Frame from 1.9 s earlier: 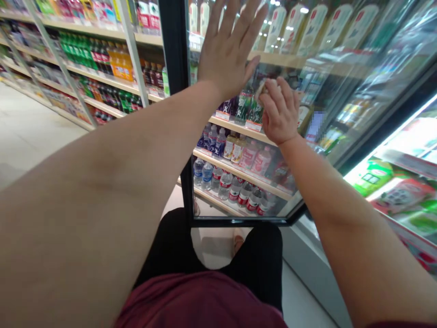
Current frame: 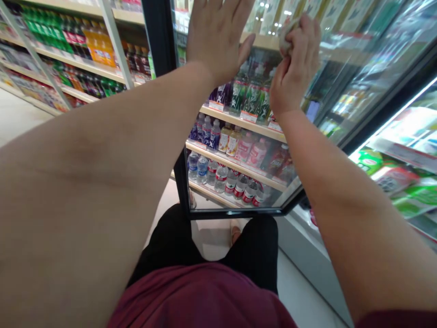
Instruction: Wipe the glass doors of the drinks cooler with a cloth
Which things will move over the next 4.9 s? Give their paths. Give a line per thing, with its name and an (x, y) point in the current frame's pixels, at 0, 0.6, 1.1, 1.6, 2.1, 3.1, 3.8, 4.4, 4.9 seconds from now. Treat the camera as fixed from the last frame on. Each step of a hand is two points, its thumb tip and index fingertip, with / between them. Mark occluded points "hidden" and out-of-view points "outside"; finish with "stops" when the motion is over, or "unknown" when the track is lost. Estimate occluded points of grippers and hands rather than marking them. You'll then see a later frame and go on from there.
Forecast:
crumpled white cloth: (290, 38) (277, 64) (289, 53) (274, 67) (286, 56) (281, 69) (284, 74) (291, 59) (307, 40)
left hand: (249, 39)/outside (249, 39)/outside (243, 47)/outside (255, 44)/outside (251, 41)/outside (249, 41)/outside stops
right hand: (287, 64)/(275, 47) (276, 78)/(267, 62) (287, 70)/(278, 52) (271, 88)/(265, 70) (278, 80)/(272, 61) (278, 84)/(271, 71) (281, 90)/(275, 73) (287, 77)/(281, 60) (296, 57)/(289, 41)

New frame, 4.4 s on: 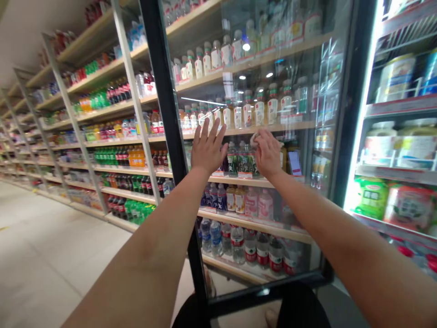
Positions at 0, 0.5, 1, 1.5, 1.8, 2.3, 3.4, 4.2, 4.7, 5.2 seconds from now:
crumpled white cloth: (257, 140) (261, 131) (253, 131) (248, 135) (257, 128) (249, 138) (270, 119) (265, 121) (253, 135) (250, 134)
right hand: (260, 149)/(252, 142) (259, 140)/(252, 133) (253, 140)/(245, 132) (252, 139)/(242, 132) (257, 136)/(249, 128) (252, 142)/(243, 136) (266, 129)/(258, 120) (261, 131)/(254, 121) (256, 142)/(247, 132) (255, 138)/(244, 129)

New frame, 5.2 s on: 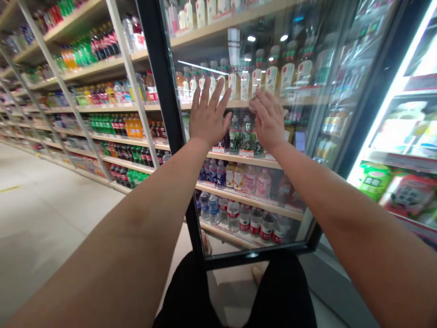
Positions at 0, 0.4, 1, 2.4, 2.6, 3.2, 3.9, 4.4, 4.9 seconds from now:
crumpled white cloth: (257, 104) (257, 99) (263, 95) (255, 119) (264, 104) (251, 113) (256, 97) (234, 101) (232, 122)
left hand: (233, 115)/(237, 85) (237, 125)/(237, 84) (233, 114)/(238, 85) (239, 135)/(240, 84) (238, 135)/(240, 83) (240, 136)/(243, 84) (234, 116)/(232, 86) (233, 127)/(240, 106) (235, 139)/(235, 126)
right hand: (261, 110)/(250, 98) (259, 111)/(247, 97) (262, 110)/(252, 95) (259, 127)/(248, 116) (264, 118)/(254, 104) (255, 121)/(245, 108) (255, 109)/(245, 94) (249, 104)/(251, 80) (274, 119)/(277, 101)

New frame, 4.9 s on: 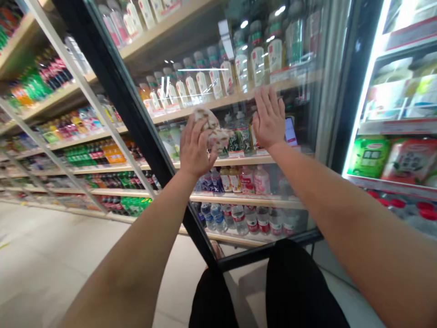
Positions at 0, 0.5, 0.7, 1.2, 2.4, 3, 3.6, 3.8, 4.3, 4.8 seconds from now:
crumpled white cloth: (209, 128) (177, 117) (214, 147) (214, 185) (235, 169) (212, 138) (235, 157) (221, 140) (200, 122) (210, 130)
left hand: (216, 146)/(214, 132) (196, 137)/(201, 117) (215, 163)/(223, 146) (211, 197)/(221, 182) (229, 181)/(242, 164) (221, 161)/(226, 140) (229, 171)/(243, 154) (222, 162)/(233, 143) (210, 145)/(217, 122) (206, 155)/(220, 134)
right hand: (255, 114)/(253, 93) (256, 117)/(256, 95) (255, 119)/(257, 96) (261, 125)/(261, 102) (266, 131)/(264, 109) (267, 132)/(265, 110) (268, 133)/(266, 111) (268, 132)/(266, 111) (268, 132)/(267, 110) (252, 73)/(256, 46)

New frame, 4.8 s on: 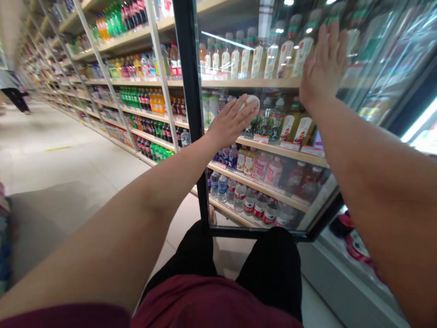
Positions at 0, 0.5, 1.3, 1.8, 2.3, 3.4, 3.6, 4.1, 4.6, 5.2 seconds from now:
crumpled white cloth: (251, 104) (259, 96) (267, 96) (262, 98) (255, 75) (258, 105) (246, 62) (242, 57) (241, 68) (258, 104)
left hand: (240, 124)/(258, 110) (244, 108)/(263, 91) (252, 108)/(271, 95) (250, 113)/(265, 100) (246, 102)/(265, 85) (245, 116)/(262, 109) (241, 96)/(261, 81) (239, 98)/(261, 75) (239, 107)/(258, 85) (245, 120)/(263, 110)
right hand: (310, 61)/(326, 34) (301, 74)/(317, 44) (300, 75)/(318, 44) (293, 77)/(318, 45) (293, 81)/(319, 47) stops

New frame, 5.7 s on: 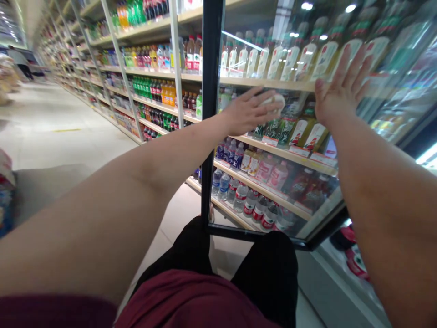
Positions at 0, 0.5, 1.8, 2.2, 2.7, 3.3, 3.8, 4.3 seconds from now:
crumpled white cloth: (275, 102) (271, 67) (267, 71) (271, 78) (264, 63) (276, 100) (274, 108) (275, 112)
left hand: (259, 118)/(280, 112) (256, 104)/(281, 88) (254, 104)/(278, 89) (254, 108)/(279, 94) (252, 100)/(276, 86) (259, 120)/(281, 109) (258, 123)/(279, 115) (258, 127)/(278, 121)

